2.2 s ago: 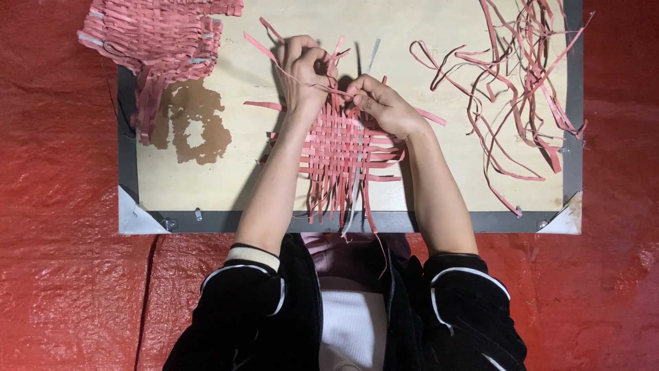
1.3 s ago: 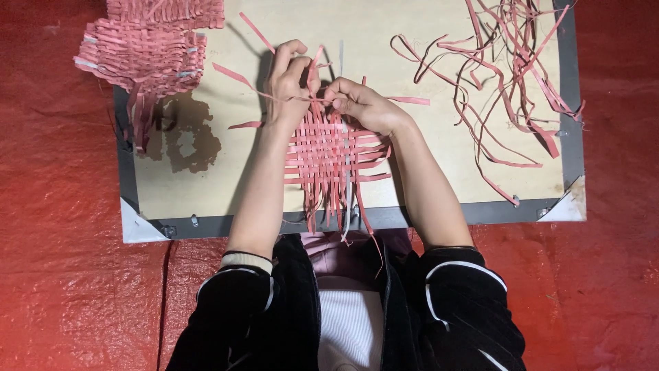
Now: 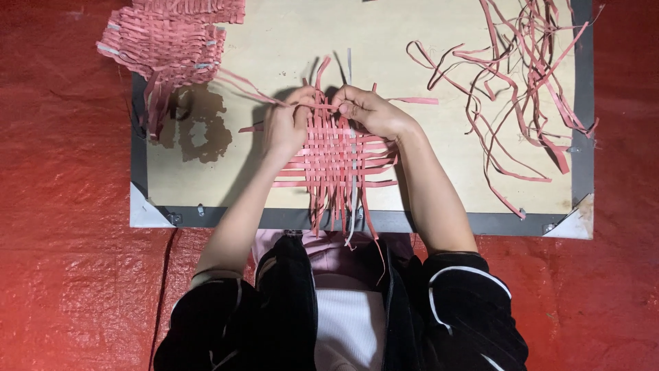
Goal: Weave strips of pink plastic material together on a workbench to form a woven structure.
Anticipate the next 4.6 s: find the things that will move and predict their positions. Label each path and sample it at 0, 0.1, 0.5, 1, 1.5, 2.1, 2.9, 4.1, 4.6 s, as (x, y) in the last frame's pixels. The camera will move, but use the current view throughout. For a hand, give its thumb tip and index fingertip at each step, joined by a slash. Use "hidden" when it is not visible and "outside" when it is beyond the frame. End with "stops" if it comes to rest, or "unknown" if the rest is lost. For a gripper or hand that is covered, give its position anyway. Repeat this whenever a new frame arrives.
pink woven mat with one long grey strip: (334, 153) (334, 151) (335, 151) (335, 153) (335, 152) (339, 153) (339, 155) (343, 154) (346, 158)
long pink plastic strip: (325, 106) (325, 106) (330, 98) (328, 111) (330, 107) (341, 101) (339, 110) (344, 100) (346, 106)
left hand: (305, 103)/(317, 91) (299, 107)/(316, 98) (307, 97)/(323, 92) (304, 99)/(308, 91) (301, 102)/(314, 101) (337, 123)/(336, 102) (348, 121)/(338, 96) (345, 120)/(338, 108) (355, 125)/(342, 113)

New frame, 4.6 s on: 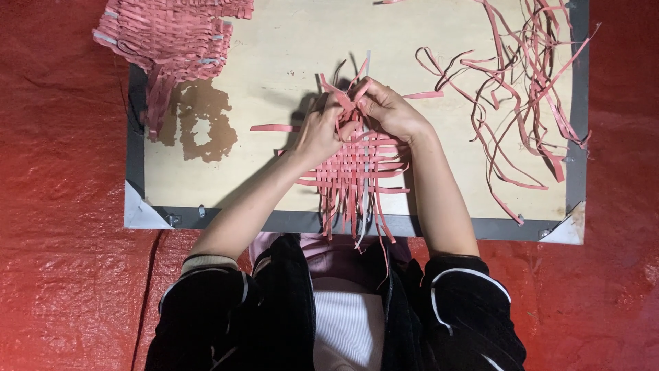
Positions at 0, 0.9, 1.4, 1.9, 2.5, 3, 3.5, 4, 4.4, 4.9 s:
long pink plastic strip: (350, 105) (347, 107) (346, 109) (352, 101) (354, 101) (370, 84) (346, 84) (361, 72) (381, 94) (375, 115)
left hand: (356, 125)/(344, 112) (359, 128)/(344, 105) (363, 112)/(342, 101) (353, 125)/(340, 115) (355, 118)/(344, 106) (351, 123)/(350, 117) (353, 128)/(360, 129) (344, 135)/(363, 124) (357, 125)/(364, 125) (356, 118)/(363, 112)
right hand: (356, 99)/(350, 100) (354, 101)/(349, 102) (346, 103)/(342, 102) (356, 96)/(353, 97) (354, 94)/(353, 96) (369, 87)/(364, 89) (337, 83)/(336, 91) (361, 67)/(363, 72) (383, 95)/(381, 92) (371, 120)/(365, 119)

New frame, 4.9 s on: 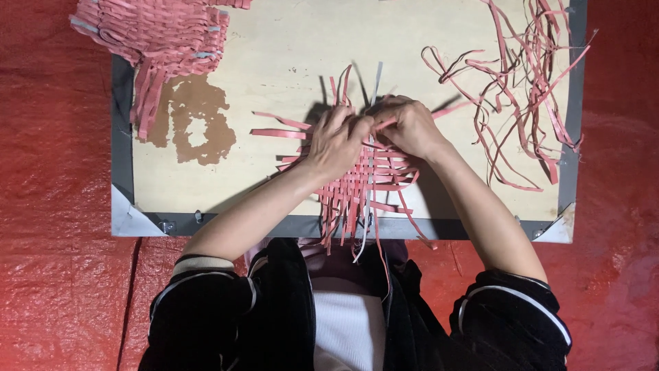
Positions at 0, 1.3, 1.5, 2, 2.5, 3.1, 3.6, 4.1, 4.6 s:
pink woven mat with one long grey strip: (348, 163) (362, 168) (362, 167) (358, 162) stops
left hand: (360, 129)/(367, 123) (343, 101)/(336, 80) (346, 98)/(334, 73) (363, 161)/(350, 131) (369, 165)/(362, 127) stops
right hand: (374, 130)/(369, 129) (419, 183)/(396, 164) (416, 181)/(394, 165) (421, 179)/(404, 169) (419, 193)/(401, 167) (405, 198)/(403, 185) (393, 188)/(400, 171) (396, 195)/(393, 177) (386, 193)/(386, 181)

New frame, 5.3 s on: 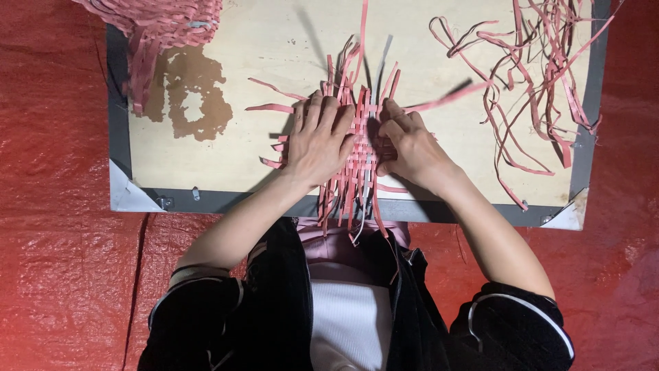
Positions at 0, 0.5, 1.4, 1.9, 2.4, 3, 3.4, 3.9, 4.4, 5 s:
left hand: (357, 135)/(350, 110) (347, 143)/(333, 106) (345, 143)/(330, 112) (343, 141)/(329, 112) (346, 144)/(354, 115) (352, 148)/(353, 111) (356, 150)/(356, 110) (357, 151)/(357, 109) (357, 151)/(356, 110) (360, 147)/(363, 110)
right hand: (383, 174)/(384, 136) (382, 176)/(370, 112) (383, 174)/(367, 114) (380, 176)/(385, 115) (381, 173)/(384, 122) (373, 179)/(376, 122) (373, 176)/(380, 134) stops

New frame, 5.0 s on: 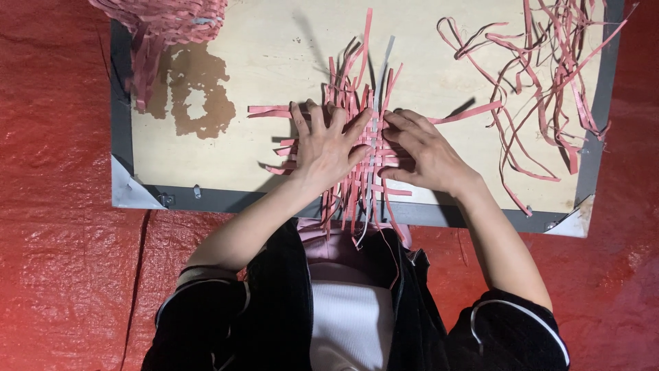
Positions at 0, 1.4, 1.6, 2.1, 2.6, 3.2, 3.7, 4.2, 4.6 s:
left hand: (366, 149)/(369, 112) (379, 151)/(388, 113) (379, 152)/(386, 114) stops
right hand: (379, 176)/(386, 137) (378, 174)/(389, 150) (394, 189)/(400, 182) (387, 190)/(396, 189) (380, 179)/(387, 182) (389, 179)/(392, 174) (384, 181)/(383, 162) (378, 175)/(379, 162) (385, 182)/(392, 135)

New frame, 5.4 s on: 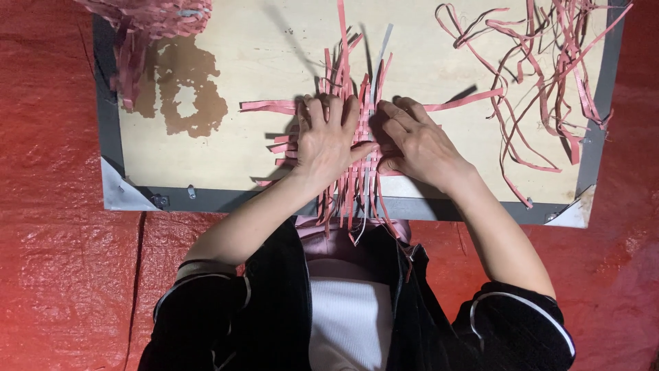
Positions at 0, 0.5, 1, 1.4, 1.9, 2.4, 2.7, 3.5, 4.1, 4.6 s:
left hand: (372, 146)/(351, 101) (368, 141)/(350, 107) (309, 204)/(309, 122) (303, 189)/(302, 136) (305, 186)/(309, 129) (301, 192)/(310, 120) (304, 187)/(307, 125) (306, 179)/(305, 127) (314, 193)/(319, 190) (323, 218)/(318, 197)
right hand: (383, 171)/(387, 132) (384, 173)/(378, 123) (384, 165)/(375, 122) (382, 169)/(371, 115) (381, 175)/(369, 115) (377, 173)/(361, 117) (382, 164)/(343, 118) (323, 180)/(329, 106) stops

